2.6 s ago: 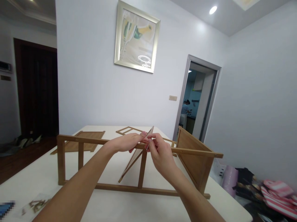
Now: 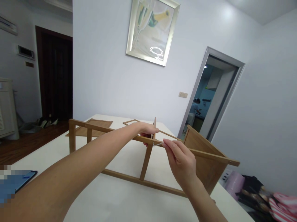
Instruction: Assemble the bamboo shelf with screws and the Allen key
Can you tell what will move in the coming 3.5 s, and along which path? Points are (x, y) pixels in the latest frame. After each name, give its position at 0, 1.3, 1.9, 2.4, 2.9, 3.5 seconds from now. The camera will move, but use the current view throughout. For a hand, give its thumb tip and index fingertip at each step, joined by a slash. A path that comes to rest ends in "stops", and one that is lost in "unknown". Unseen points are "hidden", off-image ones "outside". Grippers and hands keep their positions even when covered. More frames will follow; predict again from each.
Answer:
metal Allen key: (158, 144) (150, 148) (149, 145) (152, 142) (155, 139) (156, 148)
right hand: (166, 146)/(162, 140) (148, 151)/(145, 160) (144, 151)/(147, 149) (141, 142)/(147, 147) (160, 135)/(156, 136) (163, 149)/(161, 150)

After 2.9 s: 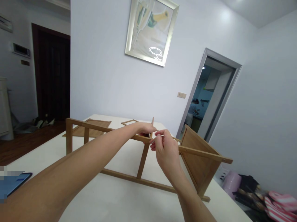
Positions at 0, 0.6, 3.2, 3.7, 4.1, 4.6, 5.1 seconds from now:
metal Allen key: (154, 139) (155, 148) (140, 136) (147, 136) (153, 136) (153, 137) (150, 141)
right hand: (158, 135)/(155, 136) (162, 149)/(159, 150) (142, 145)/(136, 142) (152, 137)/(149, 131) (158, 133)/(154, 135) (155, 136)/(152, 134) (149, 148)/(145, 136)

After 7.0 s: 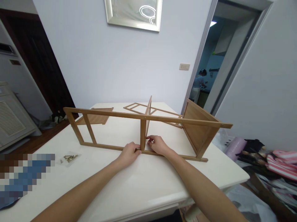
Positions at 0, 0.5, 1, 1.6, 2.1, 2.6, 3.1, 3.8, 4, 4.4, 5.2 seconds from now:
bamboo shelf panel: (148, 122) (148, 123) (146, 119) (146, 116) stops
left hand: (139, 151)/(141, 152) (139, 150)/(142, 152) (140, 147)/(142, 149) (127, 146)/(130, 145) (69, 152)/(74, 150) (76, 154)/(79, 154) (80, 149)/(82, 150) (75, 153)/(78, 154) (71, 154)/(75, 154) (90, 151)/(95, 147) (122, 147)/(128, 146)
right hand: (149, 143)/(145, 139) (147, 145)/(146, 145) (144, 142)/(145, 141) (144, 141)/(145, 139) (145, 140)/(145, 139) (146, 142)/(145, 139) (150, 141)/(148, 139) (148, 142)/(147, 142) (148, 142)/(147, 142) (149, 140)/(147, 140) (152, 138)/(148, 135)

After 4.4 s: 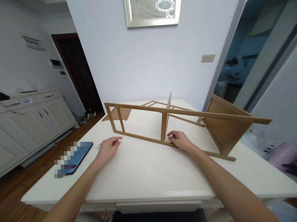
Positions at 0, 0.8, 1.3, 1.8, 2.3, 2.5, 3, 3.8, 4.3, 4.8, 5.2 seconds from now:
left hand: (119, 141)/(122, 139) (144, 141)/(149, 140) (146, 143)/(149, 143) (145, 144)/(148, 143) (143, 146)/(145, 146) (142, 145)/(145, 143) (146, 141)/(148, 143) (107, 139)/(108, 141) (101, 142)/(103, 143) (103, 146)/(104, 147) (103, 142)/(104, 143)
right hand: (170, 137)/(167, 137) (173, 135)/(168, 132) (169, 137)/(166, 137) (167, 137)/(166, 136) (163, 137)/(163, 137) (163, 138)/(162, 136) (160, 143)/(156, 141) stops

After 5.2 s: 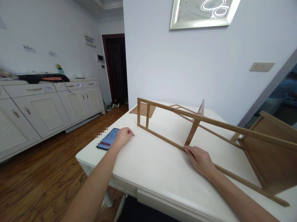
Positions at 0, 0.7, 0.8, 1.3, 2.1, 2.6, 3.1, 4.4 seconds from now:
bamboo shelf panel: (198, 117) (198, 117) (198, 117) (198, 117) (197, 124) (197, 125) (198, 125) (198, 121)
small brass screw: hidden hidden hidden (180, 149) (182, 150) (185, 152) (186, 151) (187, 150)
left hand: (131, 133)/(131, 134) (144, 140)/(146, 141) (146, 140)/(148, 142) (181, 150)/(182, 150) (182, 153)/(182, 152) (185, 155)/(185, 154) (185, 155)/(185, 154) (187, 151)/(186, 151)
right hand: (188, 150)/(184, 148) (194, 148)/(190, 146) (195, 148)/(190, 145) (200, 145)/(195, 145) (192, 154)/(191, 150) (191, 153)/(190, 154) (192, 153)/(190, 153) (194, 150)/(192, 150)

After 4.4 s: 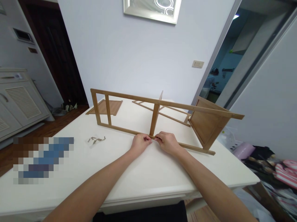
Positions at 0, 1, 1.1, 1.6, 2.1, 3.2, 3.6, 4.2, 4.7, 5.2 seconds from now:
bamboo shelf panel: (158, 111) (163, 111) (164, 111) (166, 111) (166, 113) (166, 115) (165, 114) stops
bamboo side frame with attached end panel: (154, 120) (158, 123) (160, 123) stops
left hand: (151, 141)/(151, 141) (156, 142)/(154, 140) (157, 143)/(155, 141) (158, 144)/(155, 143) (157, 144)/(155, 141) (156, 143)/(155, 142) (157, 144)/(155, 142) (155, 142)/(155, 143) (154, 140)/(155, 143) (153, 139)/(154, 143)
right hand: (157, 138)/(155, 138) (162, 140)/(159, 140) (162, 141)/(160, 141) (163, 142)/(160, 142) (163, 142)/(159, 141) (162, 143)/(161, 142) (162, 143)/(160, 140) (160, 144)/(158, 143) (161, 145)/(159, 145) (163, 146)/(157, 144)

